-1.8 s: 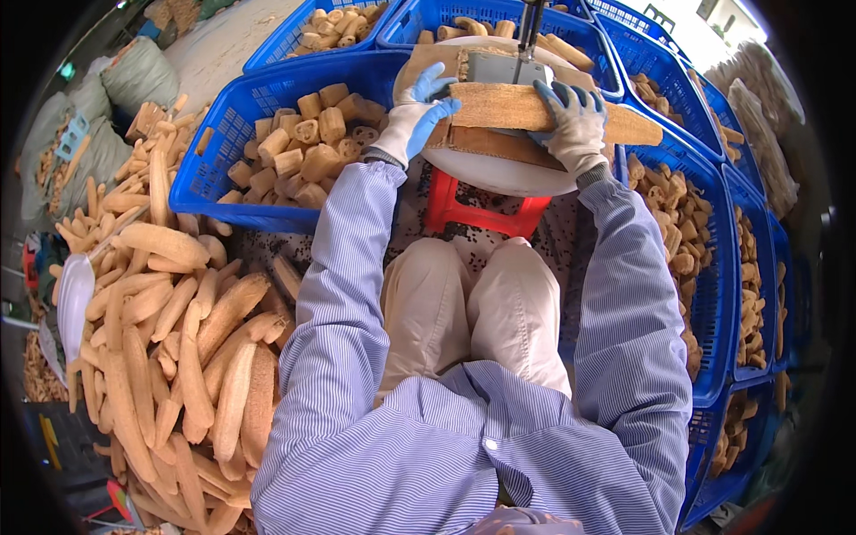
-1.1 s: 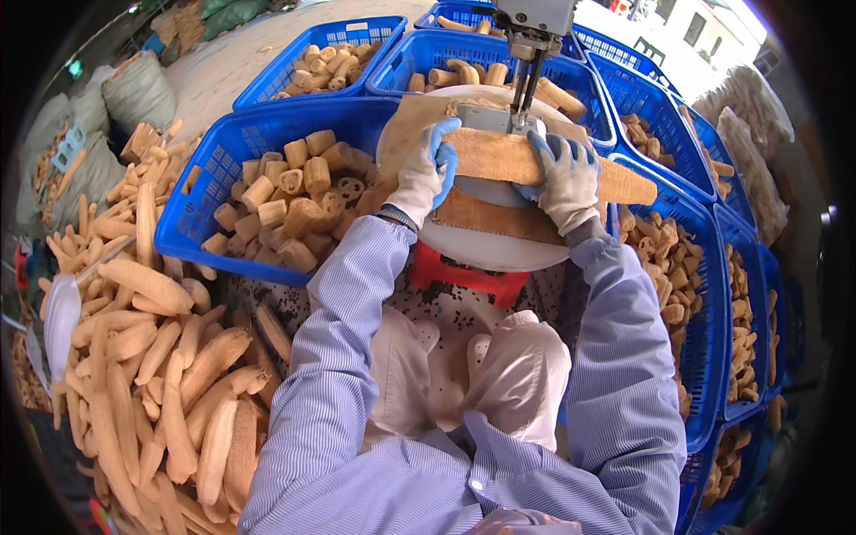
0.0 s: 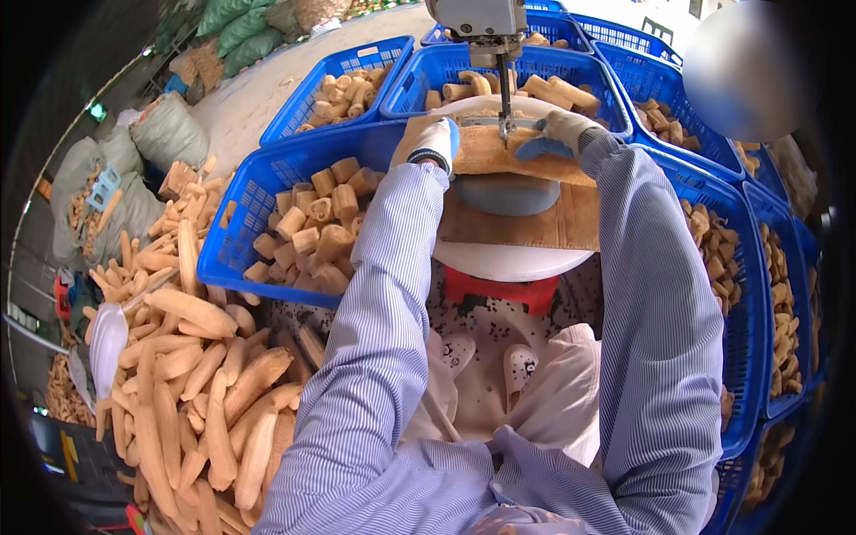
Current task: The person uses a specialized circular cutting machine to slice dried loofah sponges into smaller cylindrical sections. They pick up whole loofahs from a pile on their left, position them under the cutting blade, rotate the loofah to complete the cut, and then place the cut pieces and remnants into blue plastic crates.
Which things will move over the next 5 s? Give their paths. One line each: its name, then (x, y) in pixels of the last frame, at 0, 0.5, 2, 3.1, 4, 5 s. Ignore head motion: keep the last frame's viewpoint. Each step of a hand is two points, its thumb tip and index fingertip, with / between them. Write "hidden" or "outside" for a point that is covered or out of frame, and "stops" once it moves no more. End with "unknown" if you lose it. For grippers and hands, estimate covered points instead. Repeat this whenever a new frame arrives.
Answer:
long tapered loofah: (542, 154) (577, 170) (587, 251) (537, 180) (532, 164) (522, 153)
cylindrical loofah section: (475, 150) (429, 144) hidden hidden hidden hidden
left hand: (446, 121)/(445, 132) (420, 139)/(444, 146) (508, 235)/(507, 204) (475, 184)/(467, 149) (459, 165)/(466, 139) (454, 121)/(456, 127)
right hand: (520, 157)/(531, 130) (539, 190)/(545, 144) (676, 179)/(685, 119) (552, 203)/(543, 150) (533, 194)/(536, 134) (518, 154)/(523, 121)

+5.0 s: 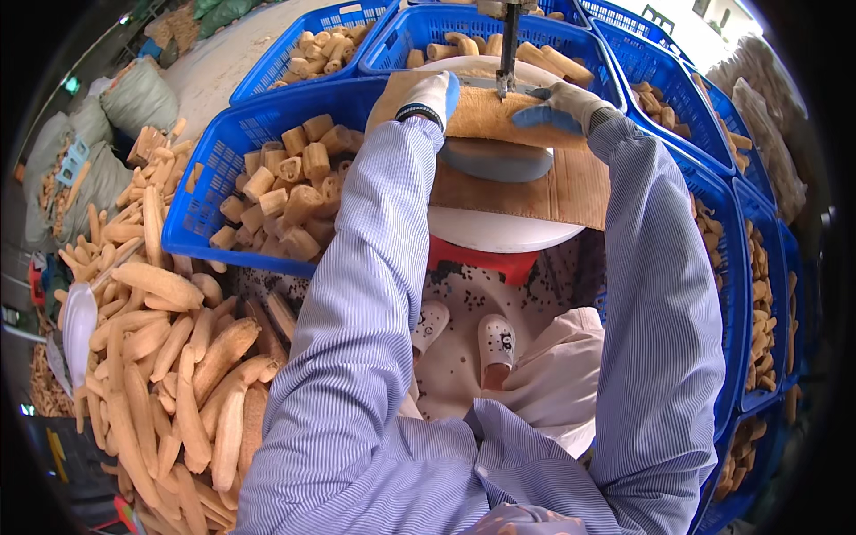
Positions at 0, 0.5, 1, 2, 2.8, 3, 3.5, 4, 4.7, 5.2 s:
long tapered loofah: (515, 118) (523, 116) (534, 113) (506, 174) (476, 140) (458, 137) (440, 134) (447, 124) (431, 106) outside
small loofah tip: hidden hidden hidden hidden hidden hidden hidden hidden (526, 108) (642, 139)
left hand: (444, 78)/(445, 86) (444, 75)/(440, 78) (441, 63)/(437, 69) (447, 173)/(450, 134) (412, 131)/(406, 105) (395, 126)/(388, 103) (384, 125)/(379, 106) (399, 106)/(385, 98) (373, 91)/(380, 93) (358, 16)/(300, 10)
right hand: (512, 117)/(519, 85) (518, 99)/(508, 79) (526, 111)/(532, 90) (538, 201)/(559, 143) (534, 160)/(545, 137) (518, 155)/(528, 140) (509, 149)/(513, 136) (510, 137)/(515, 130) (531, 111)/(526, 112) (650, 152)/(648, 148)

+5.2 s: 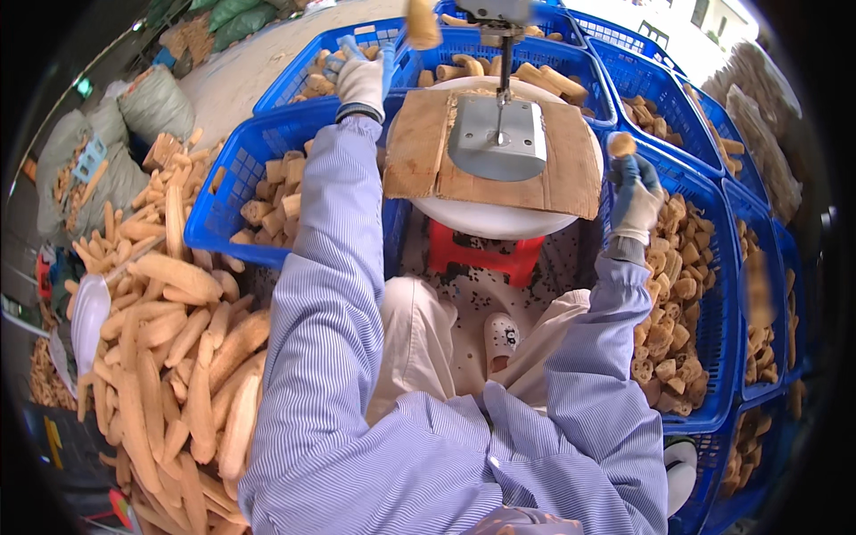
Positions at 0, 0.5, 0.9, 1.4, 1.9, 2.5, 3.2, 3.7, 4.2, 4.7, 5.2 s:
slender medium-length loofah: (298, 316) (298, 316) (298, 316) (294, 322) (309, 298) (316, 320) (331, 321) (324, 269) (546, 186) (552, 165) (552, 151)
left hand: (389, 45)/(339, 35) (348, 362)/(340, 358) (333, 320)/(322, 320) (317, 337)/(302, 334) (327, 355)/(323, 337) (337, 309)/(312, 316) (334, 329)/(321, 313) (362, 297)/(328, 266) (522, 254)/(510, 214) (498, 162)/(493, 158) (493, 144)/(493, 143)
right hand: (628, 154)/(627, 152) (675, 216)/(666, 202) (685, 215)/(676, 203) (697, 207)/(690, 199) (623, 183)/(626, 167) (623, 189)/(622, 175) (645, 178)/(644, 171) (487, 243)/(490, 211) (520, 203)/(526, 152) (531, 183)/(532, 141) (531, 165)/(535, 125)

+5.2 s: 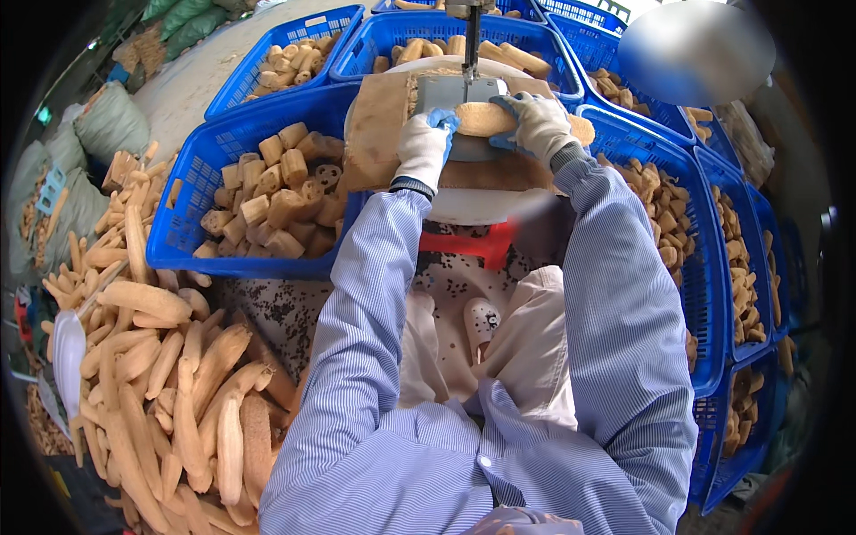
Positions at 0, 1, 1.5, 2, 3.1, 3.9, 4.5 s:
slender medium-length loofah: (522, 123) (530, 156) (716, 261) (690, 328) hidden hidden hidden
short thick loofah: hidden hidden hidden hidden hidden (322, 342) (300, 327)
left hand: (456, 121)/(456, 120) (460, 153)/(447, 144) (550, 181)/(538, 168) (648, 290)/(649, 291) (304, 324)/(308, 304) (350, 328)/(350, 306) (298, 349)/(280, 338)
right hand: (499, 140)/(500, 97) (497, 175)/(498, 128) (738, 285)/(735, 249) (710, 354)/(709, 320) (524, 171)/(533, 140) (453, 253)/(440, 230) (426, 280)/(403, 246)

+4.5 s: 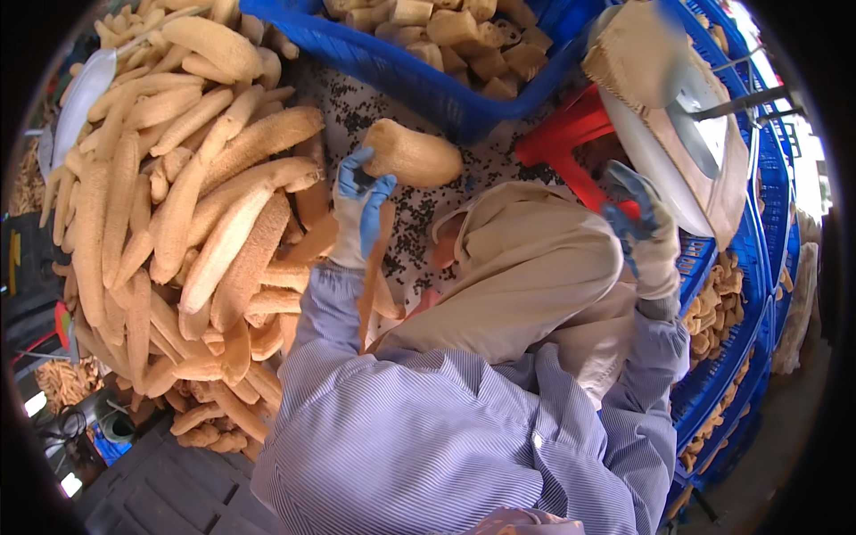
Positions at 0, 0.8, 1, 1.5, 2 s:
short thick loofah: (411, 154) (704, 161) (709, 156) (709, 137) (711, 124)
left hand: (391, 176)/(376, 151) (672, 152)/(676, 139) (686, 144)/(684, 136) (683, 120)/(687, 115) (687, 105)/(688, 100)
right hand: (604, 213)/(614, 169) (694, 190)/(726, 145) (700, 185)/(729, 143) (704, 170)/(730, 128) (710, 156)/(735, 119)

